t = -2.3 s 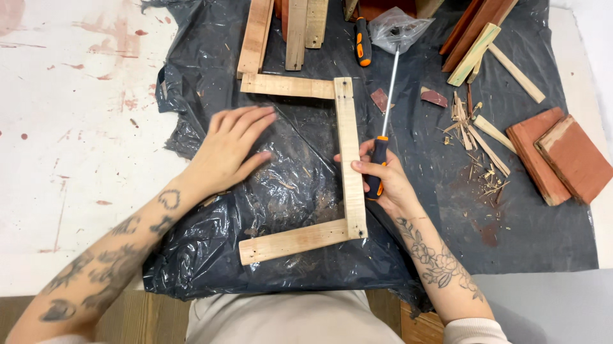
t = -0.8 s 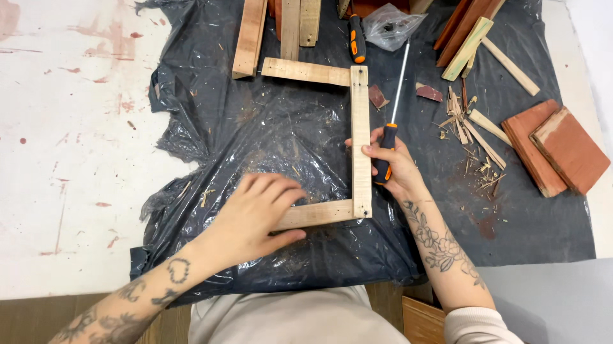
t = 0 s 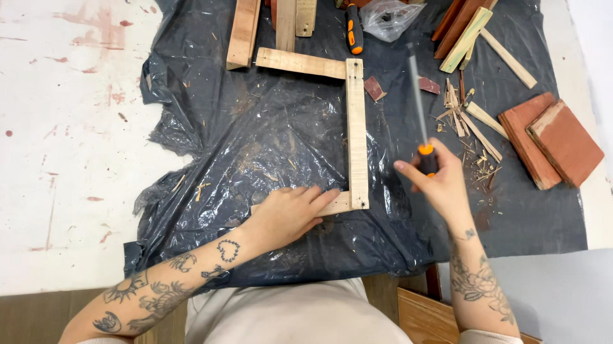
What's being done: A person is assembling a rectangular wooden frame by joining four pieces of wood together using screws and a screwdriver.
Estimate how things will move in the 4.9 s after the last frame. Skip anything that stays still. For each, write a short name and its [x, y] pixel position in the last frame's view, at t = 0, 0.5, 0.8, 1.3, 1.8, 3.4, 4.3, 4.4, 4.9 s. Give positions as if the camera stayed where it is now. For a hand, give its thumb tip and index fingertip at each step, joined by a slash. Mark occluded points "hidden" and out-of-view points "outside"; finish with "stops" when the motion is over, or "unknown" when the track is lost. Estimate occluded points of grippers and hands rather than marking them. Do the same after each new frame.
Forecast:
long screwdriver with black and orange handle: [424, 143] [375, 135] [374, 134] [375, 134] [373, 136] [377, 136] [535, 214] [505, 205] [441, 209]
left hand: [319, 220]/[339, 195] [319, 215]/[340, 188] [317, 214]/[338, 188] [318, 212]/[342, 183] [328, 205]/[335, 187] [336, 174]/[359, 171] [349, 213]/[364, 171] [346, 224]/[367, 172] [350, 214]/[368, 173]
right hand: [398, 163]/[413, 160] [360, 155]/[366, 136] [355, 151]/[363, 152] [359, 153]/[363, 139] [356, 151]/[365, 121] [362, 151]/[369, 122] [577, 196]/[564, 202] [564, 210]/[565, 205] [539, 219]/[500, 211]

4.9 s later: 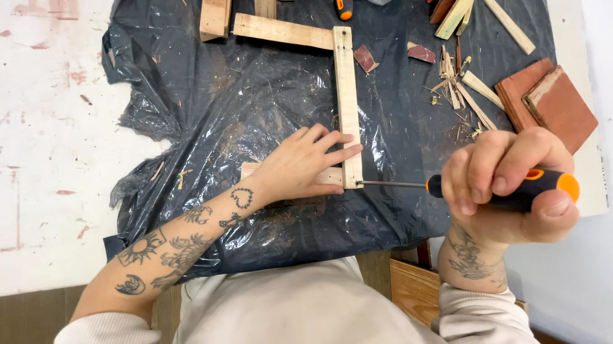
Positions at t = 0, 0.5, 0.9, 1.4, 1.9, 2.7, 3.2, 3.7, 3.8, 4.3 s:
long screwdriver with black and orange handle: [443, 186] [433, 186] [430, 181] [420, 176] [416, 181] [402, 193] [425, 183] stops
left hand: [342, 192]/[360, 148] [340, 194]/[361, 147] [343, 196]/[366, 148] [354, 195]/[360, 167] [353, 192]/[357, 165] [345, 192]/[363, 166] [354, 190]/[331, 169] stops
right hand: [555, 195]/[506, 186] [527, 194]/[491, 187] [568, 196]/[481, 196] [489, 215]/[487, 195] [457, 198]/[472, 195] [409, 239]/[431, 217] [459, 230]/[474, 205] [475, 217]/[484, 199] [482, 218]/[485, 197] [488, 199]/[493, 191]

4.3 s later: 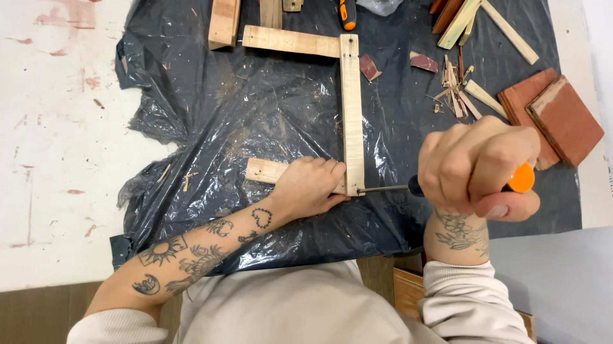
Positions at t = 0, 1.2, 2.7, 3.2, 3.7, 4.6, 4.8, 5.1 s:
long screwdriver with black and orange handle: [421, 185] [413, 190] [406, 196] [419, 212] [431, 201] [429, 190] [428, 190] [421, 184]
left hand: [350, 198]/[335, 178] [351, 198]/[358, 173] stops
right hand: [481, 204]/[488, 197] [433, 233]/[446, 213] [438, 205]/[449, 210] [507, 253]/[461, 239] [575, 264]/[513, 233] [539, 216]/[507, 212] [539, 217]/[507, 211] [516, 217]/[487, 210]

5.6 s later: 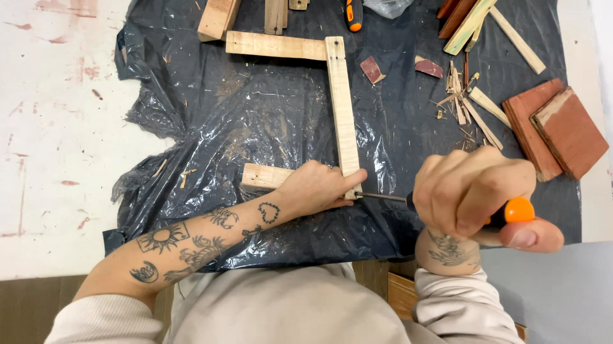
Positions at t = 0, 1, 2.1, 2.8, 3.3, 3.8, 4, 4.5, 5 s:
U-shaped wooden frame: [343, 116] [342, 114] [360, 116] [395, 170] [385, 179] [383, 185] [371, 181] [288, 244] [295, 258]
long screwdriver with black and orange handle: [420, 201] [422, 183] [455, 159] [448, 151] [449, 173] [447, 179] [430, 180] [379, 227] [354, 269]
left hand: [351, 203]/[352, 178] [351, 202]/[354, 177] [372, 263]/[375, 184] [348, 265]/[380, 169] [301, 221]/[323, 189] [305, 237]/[330, 193] [313, 215]/[329, 187] [337, 220]/[338, 207] [299, 343]/[340, 320]
right hand: [510, 234]/[470, 225] [485, 228]/[474, 219] [412, 137]/[423, 117] [399, 121]/[435, 109] [440, 141]/[436, 130] [433, 147]/[430, 139] [413, 157]/[412, 148] [352, 279]/[338, 229] [327, 287]/[335, 264]

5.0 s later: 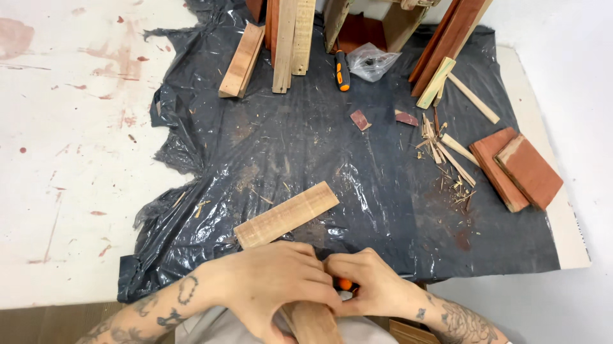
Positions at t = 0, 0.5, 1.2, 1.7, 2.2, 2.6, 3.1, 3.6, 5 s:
U-shaped wooden frame: [297, 272] [301, 242] [360, 129] [358, 159] [349, 209] [373, 168] [367, 158] [360, 167] [360, 174]
long screwdriver with black and orange handle: [350, 286] [341, 259] [392, 194] [406, 226] [400, 239] [399, 232] [391, 223] [398, 221] [397, 226]
left hand: [303, 343]/[339, 322] [323, 277]/[324, 267] [265, 220]/[256, 110] [220, 148]/[203, 62] outside [331, 118]/[352, 120] [353, 252]/[354, 179] [142, 167]/[236, 148] [329, 208]/[356, 179]
right hand: [325, 304]/[332, 282] [316, 268]/[308, 239] [361, 195]/[384, 169] [372, 235]/[377, 203] [369, 250]/[372, 217] [366, 247]/[381, 210] [358, 234]/[373, 193] [363, 229]/[380, 195] [364, 234]/[384, 201]

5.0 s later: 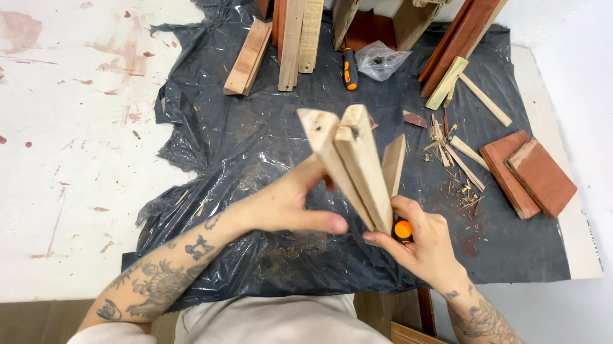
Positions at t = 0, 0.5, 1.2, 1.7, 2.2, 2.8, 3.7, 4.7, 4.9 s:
U-shaped wooden frame: [367, 177] [368, 171] [383, 188] [355, 182] [336, 197] [335, 172] [335, 165] stops
long screwdriver with black and orange handle: [403, 230] [408, 222] [420, 235] [409, 174] [415, 163] [375, 133] [374, 133] [428, 135] [449, 220]
left hand: [334, 214]/[363, 183] [203, 158]/[289, 190] [320, 91]/outside [312, 186]/[280, 83] [270, 240]/[260, 161] [319, 251]/[328, 217] [324, 242]/[326, 216] [322, 238]/[343, 201] [322, 240]/[344, 202]
right hand: [370, 238]/[391, 204] [374, 228]/[392, 200] [387, 255]/[386, 233] [390, 172]/[379, 155] [364, 165]/[351, 162] [348, 143]/[324, 145] [345, 142]/[326, 142] [398, 139]/[401, 133] [510, 241]/[522, 244]

